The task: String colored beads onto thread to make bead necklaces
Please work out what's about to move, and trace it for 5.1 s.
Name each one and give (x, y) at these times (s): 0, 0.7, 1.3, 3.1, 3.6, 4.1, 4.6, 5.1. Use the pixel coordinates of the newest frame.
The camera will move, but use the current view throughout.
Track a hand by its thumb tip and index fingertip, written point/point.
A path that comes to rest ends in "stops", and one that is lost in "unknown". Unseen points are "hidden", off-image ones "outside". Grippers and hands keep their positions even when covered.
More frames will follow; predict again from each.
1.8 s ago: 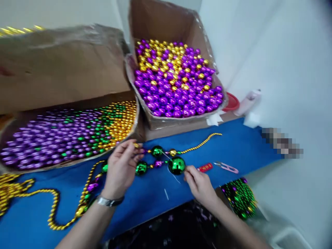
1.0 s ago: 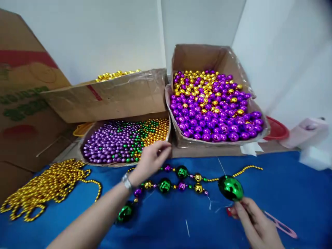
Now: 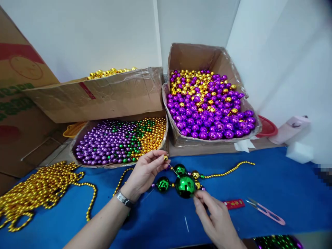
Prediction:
multicolored bead necklace with gold chain: (163, 185) (163, 185) (163, 185) (159, 181) (179, 169) stops
large green bead: (185, 186) (184, 188) (186, 193) (188, 194) (191, 192) stops
small gold bead: (165, 158) (172, 170) hidden (201, 191) stops
shiny purple bead: hidden hidden hidden hidden hidden (193, 129) (183, 151) (179, 155)
long beading needle: (175, 172) (177, 177) (187, 173) (297, 164) (267, 152) (210, 159) (198, 166) (197, 169)
thin white thread: hidden hidden hidden (233, 184) (230, 181) (214, 189) (205, 194) (203, 194)
left hand: (165, 158)/(166, 154) (172, 171)/(170, 163) (187, 165)/(187, 166) (197, 205)/(183, 192) (192, 121)/(193, 118) (191, 126)/(193, 124) (187, 158)/(187, 144) (183, 162)/(183, 148)
right hand: (197, 201)/(193, 202) (195, 203)/(191, 201) (193, 189)/(187, 177) (284, 170)/(281, 166) (259, 171)/(250, 167) (223, 182)/(213, 178) (214, 189)/(206, 183) (217, 189)/(209, 181)

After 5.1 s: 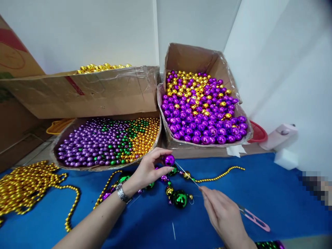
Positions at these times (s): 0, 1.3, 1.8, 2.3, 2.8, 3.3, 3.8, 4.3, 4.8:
shiny purple bead: hidden hidden (175, 147) (170, 157) (170, 159) (182, 174) (192, 187) (188, 187) (186, 189)
long beading needle: (187, 175) (190, 174) (189, 171) (186, 175) (185, 178) (186, 183) (184, 173) (180, 174) (179, 175)
left hand: (173, 169)/(174, 154) (177, 131)/(175, 127) (172, 145)/(172, 143) (172, 163)/(171, 148) (165, 162)/(176, 154) (176, 184)/(192, 176) (142, 145)/(144, 143) (128, 153)/(132, 151) (134, 152)/(133, 149)
right hand: (206, 198)/(199, 189) (207, 196)/(200, 189) (204, 198)/(198, 190) (202, 200)/(194, 192) (202, 202)/(194, 195) (195, 198)/(187, 194) (199, 202)/(193, 196) (195, 202)/(190, 196) (193, 203)/(189, 198)

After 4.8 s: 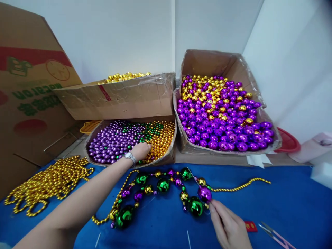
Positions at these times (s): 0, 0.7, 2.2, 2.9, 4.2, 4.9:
multicolored bead necklace with gold chain: (162, 186) (162, 186) (165, 183) (172, 183) (173, 177) (168, 181)
shiny purple bead: (204, 194) (205, 194) hidden (241, 205) (241, 205) (230, 205)
thin white thread: hidden hidden (233, 212) (239, 195) (228, 171) hidden
left hand: (151, 152)/(149, 150) (179, 161)/(184, 161) (229, 209)/(227, 213) (236, 193)/(232, 200) (226, 170)/(226, 177) (238, 192)/(231, 202)
right hand: (212, 211)/(206, 204) (212, 208)/(204, 206) (245, 201)/(240, 202) unknown

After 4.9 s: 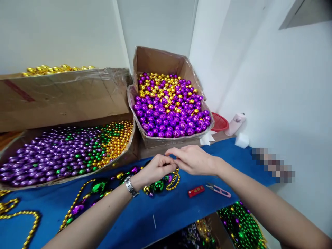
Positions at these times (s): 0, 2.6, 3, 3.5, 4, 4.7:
multicolored bead necklace with gold chain: (122, 180) (140, 206) (139, 200) (139, 202) (138, 201) (135, 201)
large green bead: (158, 185) (174, 190) (170, 180) (167, 177) (165, 179) (164, 183)
shiny purple bead: (168, 178) (163, 186) (155, 179) hidden hidden hidden
thin white thread: hidden (184, 169) (175, 160) (143, 179) (141, 183) (142, 177)
left hand: (178, 168)/(175, 177) (179, 164)/(174, 177) (173, 160)/(171, 169) (169, 168)/(182, 157) (165, 168)/(178, 154) (168, 170)/(180, 159)
right hand: (177, 162)/(169, 155) (137, 144)/(134, 142) (179, 164)/(179, 170) (176, 160)/(169, 162) (175, 161)/(175, 168) (169, 176)/(164, 176)

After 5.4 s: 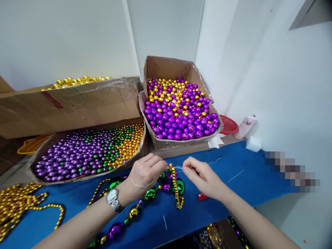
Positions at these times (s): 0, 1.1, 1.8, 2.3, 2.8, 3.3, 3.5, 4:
multicolored bead necklace with gold chain: (150, 195) (135, 189) (148, 192) (141, 179) (158, 194) (155, 200) (156, 196) (152, 210)
large green bead: (178, 187) (151, 145) (169, 156) (182, 163) (163, 168) stops
shiny purple bead: (172, 176) (154, 115) (166, 154) (180, 165) (178, 168) (174, 169) (173, 169) (173, 172)
thin white thread: (176, 167) (178, 104) (177, 151) (174, 179) (157, 202) (179, 168) (173, 170) (151, 178)
left hand: (166, 170)/(167, 171) (102, 57)/(145, 87) (165, 147)/(162, 158) (180, 159)/(178, 169) (171, 154)/(170, 164) (178, 169)/(172, 179) (170, 162)/(168, 172) (173, 177)/(174, 185)
right hand: (185, 170)/(186, 175) (191, 106)/(210, 117) (185, 151)/(194, 155) (177, 181)/(179, 190) unknown

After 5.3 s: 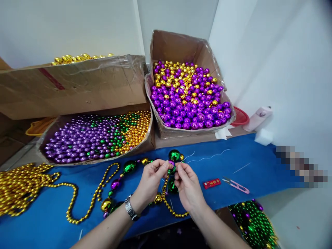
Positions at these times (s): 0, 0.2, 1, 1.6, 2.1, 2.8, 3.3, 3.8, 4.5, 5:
shiny purple bead: (171, 165) (170, 164) (169, 165) (167, 165) (164, 166) (162, 167) (163, 165) (163, 163) (165, 165) (163, 166)
thin white thread: (173, 168) (171, 167) (170, 175) (170, 157) (170, 158) (167, 159) (164, 171) (161, 168) (166, 175) (165, 161)
left hand: (170, 164)/(171, 169) (170, 163)/(171, 169) (161, 164)/(161, 171) (165, 167)/(166, 167) (161, 164)/(160, 162) (161, 172)/(163, 174) (165, 175)/(170, 171) (146, 170)/(144, 179) (150, 168)/(150, 176) (157, 161)/(163, 161)
right hand: (179, 165)/(177, 166) (177, 165)/(174, 164) (180, 162)/(180, 165) (171, 164)/(170, 167) (170, 163)/(169, 165) (168, 164)/(167, 164) (168, 166)/(168, 173) (184, 157)/(181, 163) (185, 158)/(184, 165) (173, 157)/(170, 159)

